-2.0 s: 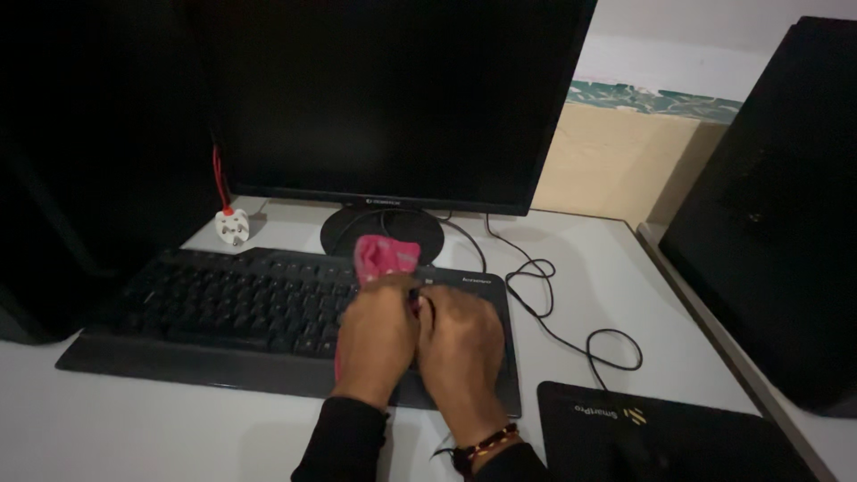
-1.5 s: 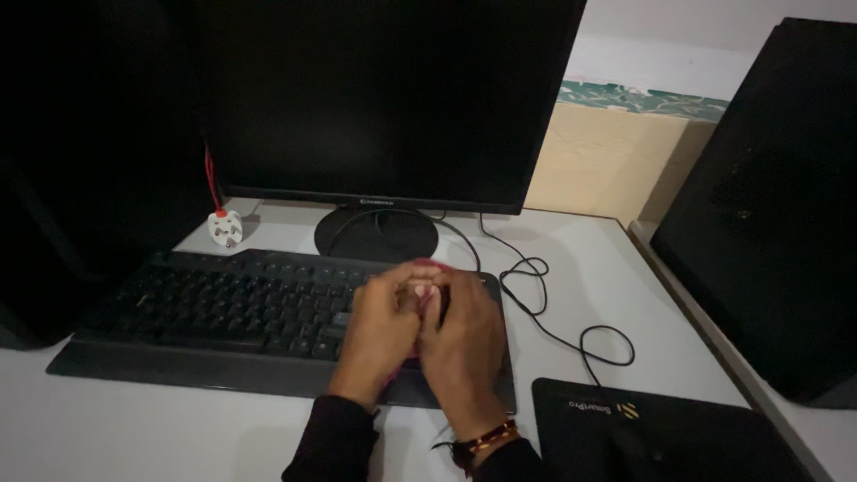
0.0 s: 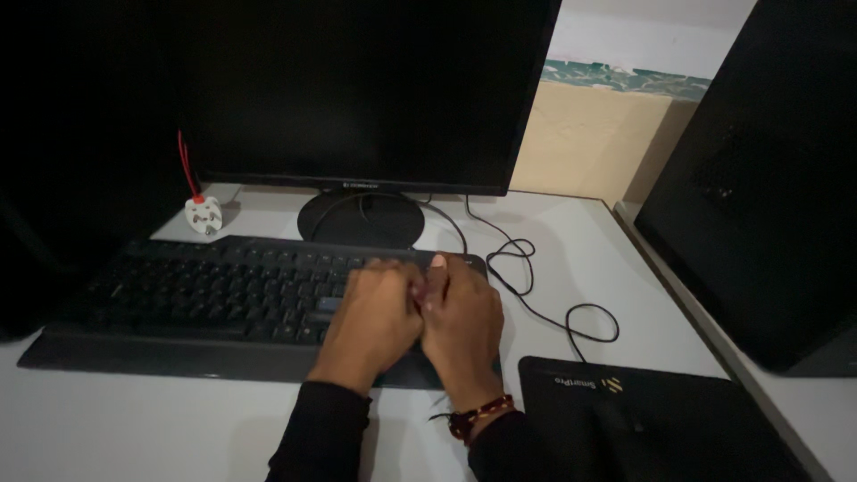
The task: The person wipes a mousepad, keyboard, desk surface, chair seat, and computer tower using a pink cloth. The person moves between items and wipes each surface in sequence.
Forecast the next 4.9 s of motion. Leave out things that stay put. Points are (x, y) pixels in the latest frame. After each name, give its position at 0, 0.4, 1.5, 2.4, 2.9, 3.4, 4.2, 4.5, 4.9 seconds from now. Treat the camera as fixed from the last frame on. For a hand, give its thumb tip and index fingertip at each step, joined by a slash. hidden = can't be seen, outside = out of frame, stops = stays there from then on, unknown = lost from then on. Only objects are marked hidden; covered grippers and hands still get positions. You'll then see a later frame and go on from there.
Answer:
pink cloth: (419, 289) (397, 261) (370, 315) (350, 283) (341, 296) (364, 369) (322, 355) (365, 358) (331, 319)
left hand: (413, 300)/(416, 296) (371, 277)/(373, 249) (392, 270)/(393, 274) (273, 222)/(303, 237) (317, 234)/(313, 248) (264, 220)/(281, 251) (263, 276)/(249, 292) (336, 303)/(317, 283) (382, 296)/(376, 261)
right hand: (436, 257)/(435, 271) (412, 267)/(418, 262) (440, 249)/(445, 282) (407, 291)/(409, 274) (370, 295)/(378, 271) (384, 276)/(377, 269) (430, 293)/(397, 286) (403, 308)/(401, 277) (389, 288)/(405, 276)

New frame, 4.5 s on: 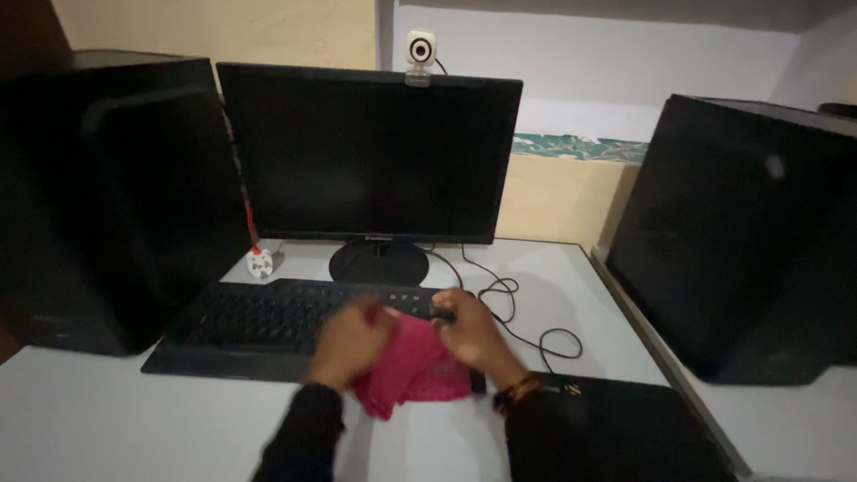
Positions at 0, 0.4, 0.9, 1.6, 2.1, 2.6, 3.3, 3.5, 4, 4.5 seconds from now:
pink cloth: (408, 361) (384, 330) (382, 324) (394, 319) (398, 301) (401, 316) (404, 317) (410, 305) (433, 309) (388, 299)
left hand: (389, 317)/(372, 304) (422, 313)/(417, 288) (423, 304)/(417, 280) (421, 298)/(417, 290) (384, 285)/(385, 285) (414, 301)/(420, 292) (424, 303)/(431, 291) (391, 293)/(393, 284) (430, 305)/(433, 285) (378, 295)/(372, 272)
right hand: (437, 323)/(435, 301) (428, 307)/(439, 298) (440, 305)/(442, 308) (447, 298)/(450, 291) (449, 297)/(449, 292) (447, 298)/(448, 294) (449, 297)/(449, 294) (447, 300)/(447, 293) (447, 298)/(446, 292) (443, 303)/(443, 294)

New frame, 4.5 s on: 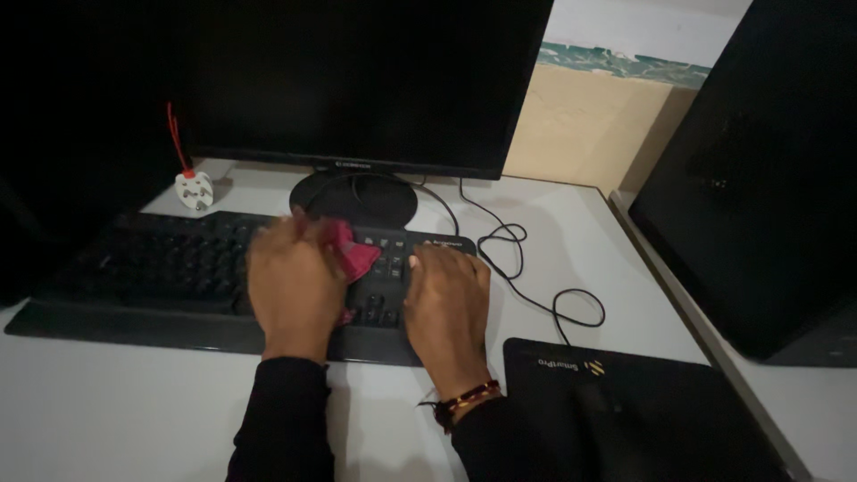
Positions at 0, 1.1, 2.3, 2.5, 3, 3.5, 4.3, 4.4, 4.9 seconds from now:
pink cloth: (341, 254) (340, 249) (324, 263) (350, 289) (288, 320) (316, 425) outside outside outside
left hand: (328, 248)/(319, 217) (380, 265)/(389, 242) (327, 269)/(347, 240) (343, 255)/(358, 220) (341, 344)/(355, 285) (368, 431)/(360, 382) outside/(189, 459) outside/(111, 457) outside
right hand: (415, 262)/(416, 249) (395, 273)/(415, 251) (338, 306)/(344, 262) (361, 286)/(370, 238) (352, 378)/(361, 308) (371, 413)/(382, 378) outside/(243, 469) outside/(221, 472) outside

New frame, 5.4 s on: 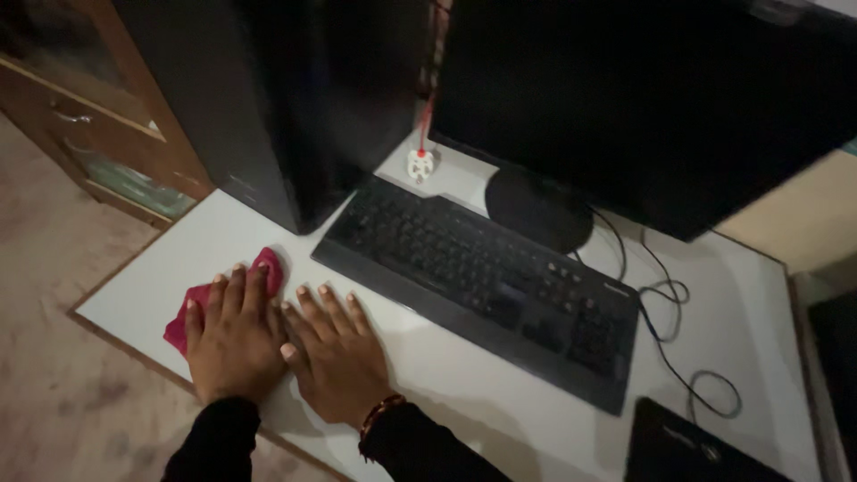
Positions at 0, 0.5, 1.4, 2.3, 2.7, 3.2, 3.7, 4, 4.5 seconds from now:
pink cloth: (218, 303) (215, 276) (179, 252) (195, 260) (194, 259) (168, 232) (37, 106) outside outside
left hand: (275, 305)/(254, 265) (268, 287)/(249, 245) (229, 273)/(226, 231) (243, 286)/(243, 243) (243, 289)/(243, 240) (167, 248)/(200, 233) (72, 121)/(104, 92) (55, 63)/(75, 25) outside
right hand: (289, 347)/(290, 304) (276, 317)/(278, 279) (215, 305)/(246, 266) (238, 296)/(263, 267) (240, 298)/(260, 267) (217, 294)/(249, 271) (92, 171)/(125, 95) (75, 92)/(109, 16) outside

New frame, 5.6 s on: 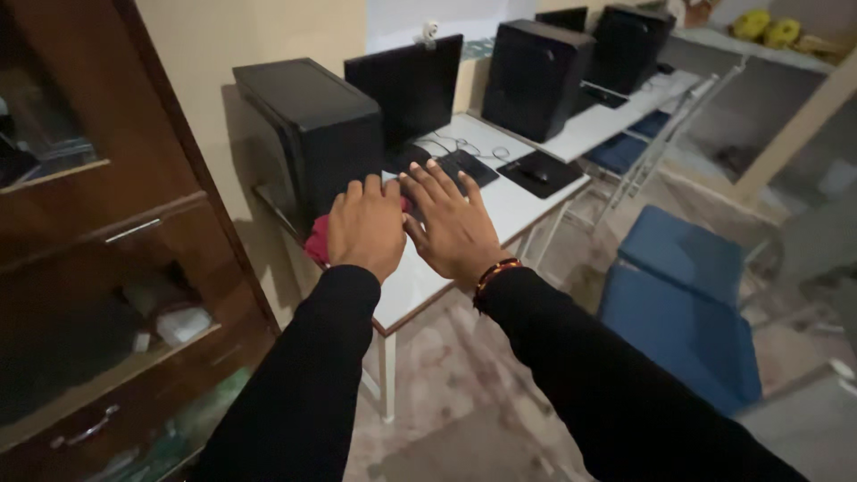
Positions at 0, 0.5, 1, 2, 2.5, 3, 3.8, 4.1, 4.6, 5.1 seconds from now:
pink cloth: (335, 234) (387, 342) (475, 427) outside outside outside (643, 471) outside outside outside
white metal chair with blue seat: hidden outside outside outside outside outside (591, 479) (562, 446) (546, 429) (538, 445)
left hand: (398, 216)/(389, 193) (450, 323)/(434, 301) (552, 395)/(521, 378) (668, 458)/(642, 437) (600, 472)/(571, 454) (588, 476)/(565, 452) (686, 432)/(679, 411) (741, 454)/(728, 428) outside outside
right hand: (407, 220)/(407, 177) (470, 333)/(478, 307) (577, 424)/(571, 396) outside/(710, 475) outside/(632, 476) outside/(601, 462) (738, 464)/(718, 407) (784, 479)/(759, 425) outside/(752, 469) outside

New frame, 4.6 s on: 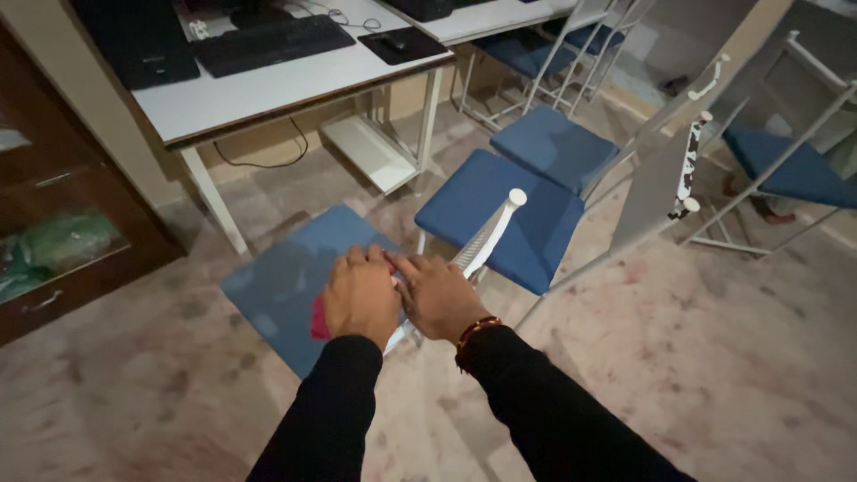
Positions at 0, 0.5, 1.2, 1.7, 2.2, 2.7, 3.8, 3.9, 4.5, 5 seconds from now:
pink cloth: (335, 307) (301, 353) (220, 324) (159, 279) (168, 271) (169, 242) (177, 209) (181, 209) (180, 200) (190, 219)
white metal chair with blue seat: (364, 295) (351, 306) (328, 289) (303, 268) (296, 265) stops
left hand: (391, 281)/(378, 257) (363, 307)/(356, 300) (287, 293)/(276, 291) (242, 253)/(225, 253) (239, 256)/(227, 243) (208, 221)/(186, 211) (184, 217)/(168, 222) (181, 214)/(165, 218) (182, 208)/(164, 212) (193, 224)/(177, 226)
right hand: (397, 288)/(391, 251) (372, 292)/(363, 274) (300, 279)/(307, 284) (246, 249)/(259, 259) (251, 242)/(264, 253) (235, 249)/(252, 235) (205, 272)/(270, 277) (202, 271)/(267, 273) (219, 279)/(261, 249) (252, 276)/(264, 257)

